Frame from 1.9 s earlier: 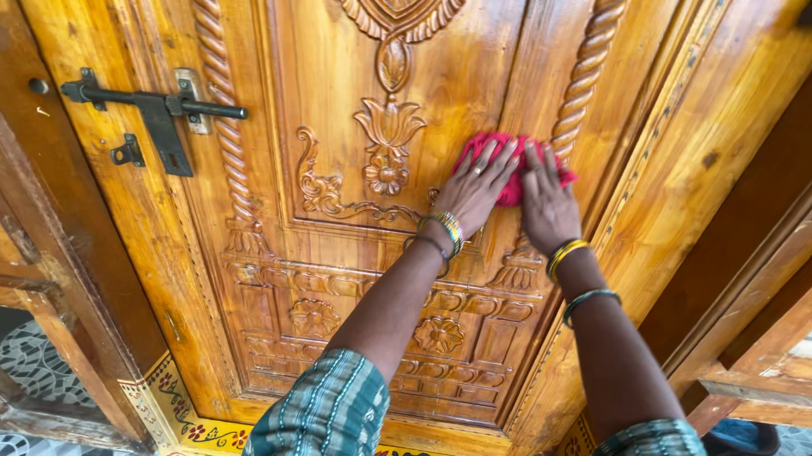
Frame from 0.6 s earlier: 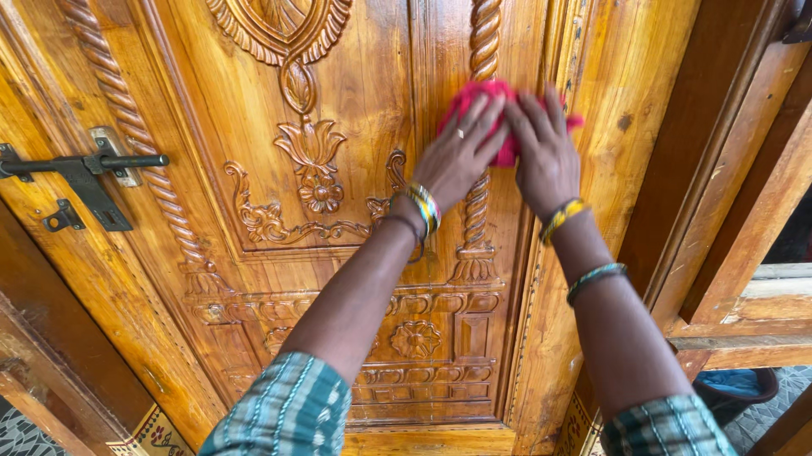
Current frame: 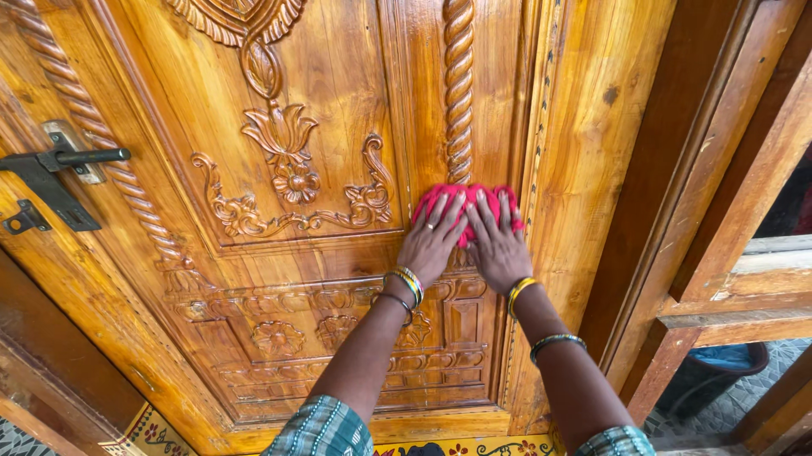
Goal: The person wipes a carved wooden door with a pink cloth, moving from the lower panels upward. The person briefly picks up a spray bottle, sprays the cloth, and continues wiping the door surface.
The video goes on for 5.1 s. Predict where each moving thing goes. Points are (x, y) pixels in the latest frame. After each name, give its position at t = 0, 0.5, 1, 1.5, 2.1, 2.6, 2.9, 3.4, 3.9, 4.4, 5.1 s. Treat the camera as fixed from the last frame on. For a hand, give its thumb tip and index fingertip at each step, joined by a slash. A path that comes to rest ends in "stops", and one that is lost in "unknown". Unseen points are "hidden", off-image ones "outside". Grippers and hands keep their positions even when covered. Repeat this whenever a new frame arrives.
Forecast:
pink cloth: (467, 210) (467, 247) (470, 274) (538, 68) (517, 256) (513, 297) (573, 133) (575, 168) (576, 202) (562, 340) (530, 438)
left hand: (448, 238)/(466, 211) (449, 278)/(464, 251) (455, 297)/(464, 279) (505, 90)/(547, 32) (500, 275)/(515, 243) (494, 303)/(509, 286) (538, 152)/(571, 121) (550, 204)/(569, 161) (554, 231)/(571, 202) (546, 364)/(562, 340) outside/(530, 455)
right hand: (467, 245)/(471, 202) (464, 280)/(471, 242) (480, 297)/(475, 274) (532, 116)/(549, 51) (502, 286)/(516, 248) (522, 306)/(517, 291) (587, 153)/(587, 122) (551, 223)/(583, 182) (584, 239)/(594, 203) (566, 370)/(573, 347) outside/(543, 441)

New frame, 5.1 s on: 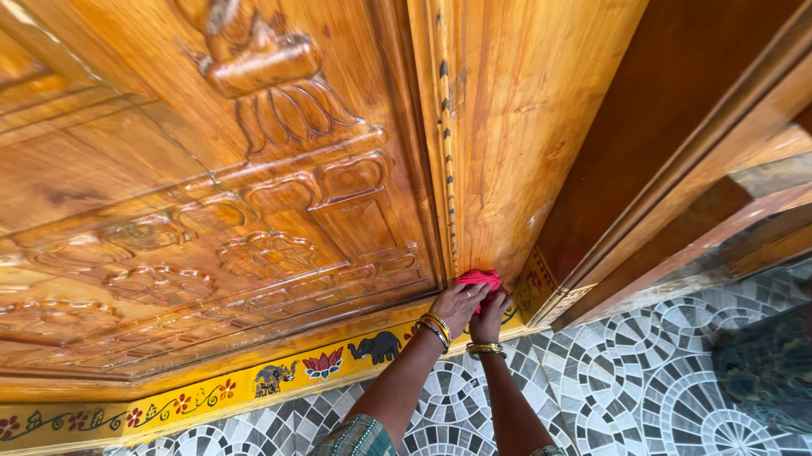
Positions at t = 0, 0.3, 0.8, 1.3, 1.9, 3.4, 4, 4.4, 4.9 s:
pink cloth: (478, 282) (465, 300) (473, 312) (433, 354) (378, 395) (363, 430) (288, 450) outside outside
left hand: (469, 313)/(480, 296) (467, 329)/(467, 320) (470, 336)/(472, 321) (468, 397)/(461, 360) outside outside outside outside/(188, 455) unknown
right hand: (477, 306)/(492, 285) (475, 309)/(483, 304) (476, 316)/(473, 304) (446, 335)/(430, 330) (380, 369)/(372, 357) (377, 417)/(369, 390) (285, 441)/(282, 404) outside/(267, 440) outside

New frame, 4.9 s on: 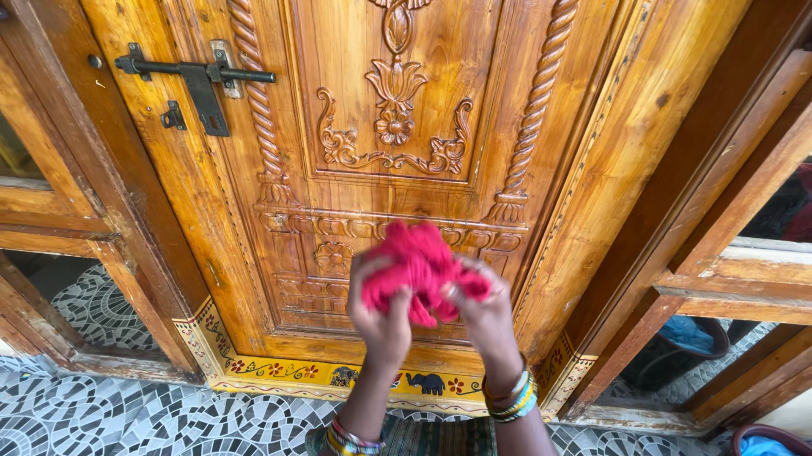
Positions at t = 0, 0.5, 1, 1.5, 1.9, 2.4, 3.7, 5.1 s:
pink cloth: (419, 271) (472, 198) (488, 199) (501, 208) (478, 219) (506, 214) (546, 102) (517, 200)
carved wooden door: (395, 128) (395, 128) (395, 128) (395, 128) (395, 128) (395, 128) (382, 97) (383, 103)
left hand: (407, 281)/(394, 261) (442, 190)/(446, 172) (471, 188)/(473, 169) (467, 208)/(455, 168) (454, 201)/(457, 192) (427, 179)/(466, 183) (524, 110)/(530, 71) (497, 217)/(515, 199)
right hand: (449, 286)/(452, 265) (473, 241)/(535, 194) (477, 233)/(496, 184) (504, 215)/(531, 169) (526, 221)/(530, 182) (526, 210)/(536, 186) (559, 122)/(563, 88) (507, 226)/(513, 200)

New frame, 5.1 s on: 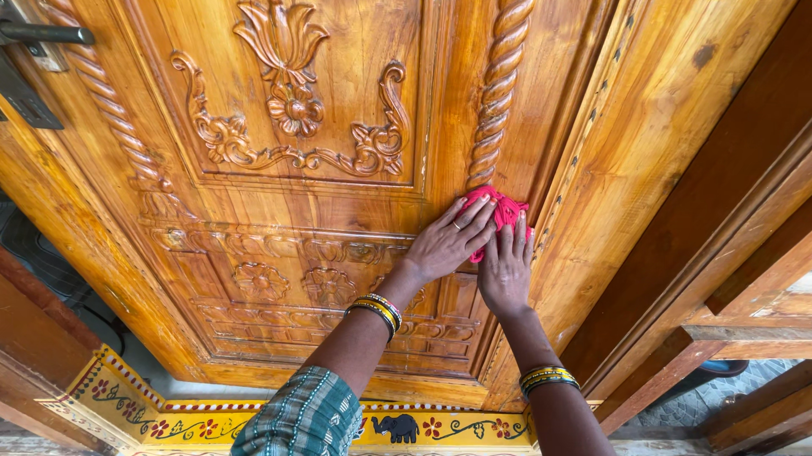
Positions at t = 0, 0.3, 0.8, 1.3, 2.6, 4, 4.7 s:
pink cloth: (497, 222) (484, 241) (468, 30) (455, 203) (428, 195) (403, 249) (373, 223)
carved wooden door: (296, 113) (291, 109) (300, 108) (313, 125) (315, 122) (324, 122) (324, 122)
left hand: (474, 243)/(494, 220) (472, 261)/(485, 239) (448, 67)/(465, 20) (420, 223)/(444, 200) (413, 208)/(422, 184) (386, 272)/(400, 244) (364, 212)/(366, 176)
right hand: (487, 254)/(492, 222) (483, 268)/(484, 241) (473, 89)/(473, 21) (448, 244)/(451, 203) (456, 215)/(435, 188) (417, 280)/(414, 247) (368, 203)/(367, 176)

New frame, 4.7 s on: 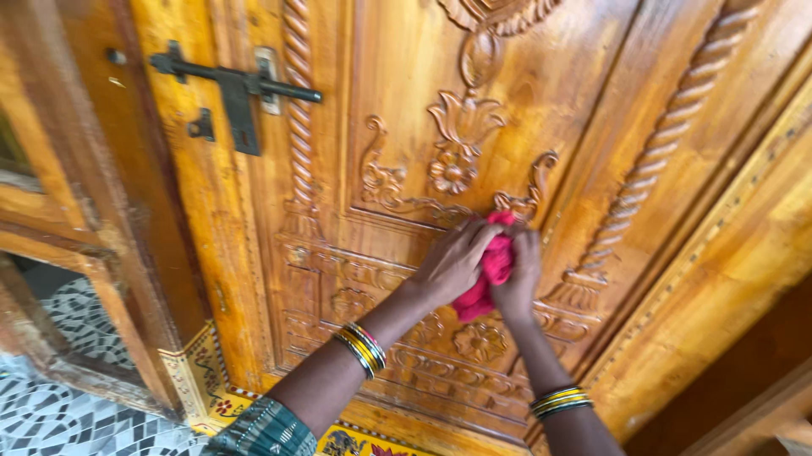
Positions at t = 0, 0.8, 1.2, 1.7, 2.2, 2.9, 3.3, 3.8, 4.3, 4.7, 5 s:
pink cloth: (490, 266) (491, 222) (491, 224) (493, 224) (487, 225) (386, 438) (423, 453) (435, 438) (434, 431) (431, 444) (445, 431)
carved wooden door: (453, 172) (470, 172) (468, 173) (466, 173) (459, 172) (457, 180) (457, 186) stops
left hand: (481, 255)/(495, 225) (292, 118)/(292, 72) (286, 112)/(293, 73) (284, 110)/(295, 79) (280, 113)/(290, 78) (294, 138)/(295, 92) (412, 354)/(391, 303) (423, 419)/(428, 413) (421, 416)/(428, 414) (428, 418)/(420, 401) (427, 415)/(427, 406)
right hand: (488, 248)/(499, 225) (502, 218)/(494, 185) (505, 221)/(494, 185) (506, 225)/(494, 186) (504, 225)/(492, 188) (418, 422)/(416, 406) (432, 453)/(428, 438) (454, 442)/(456, 412) (448, 428)/(452, 401) (448, 435)/(447, 417) (462, 424)/(467, 405)

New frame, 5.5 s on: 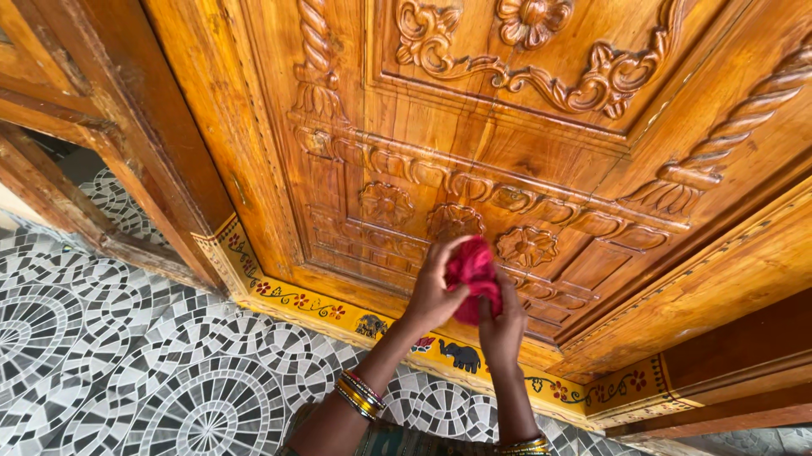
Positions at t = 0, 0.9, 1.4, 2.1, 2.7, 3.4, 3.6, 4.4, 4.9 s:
pink cloth: (473, 277) (500, 200) (464, 231) (462, 226) (427, 245) (382, 221) (387, 234) (417, 242) (524, 237)
left hand: (465, 282)/(469, 242) (481, 222)/(496, 196) (443, 247)/(454, 226) (434, 250)/(446, 227) (409, 251)/(416, 234) (359, 242)/(361, 211) (362, 254)/(361, 225) (398, 244)/(401, 219) (493, 251)/(509, 219)
right hand: (485, 295)/(489, 265) (485, 229)/(490, 205) (459, 252)/(457, 231) (469, 252)/(465, 211) (438, 264)/(428, 236) (392, 252)/(377, 222) (390, 260)/(380, 236) (430, 251)/(426, 245) (519, 257)/(521, 253)

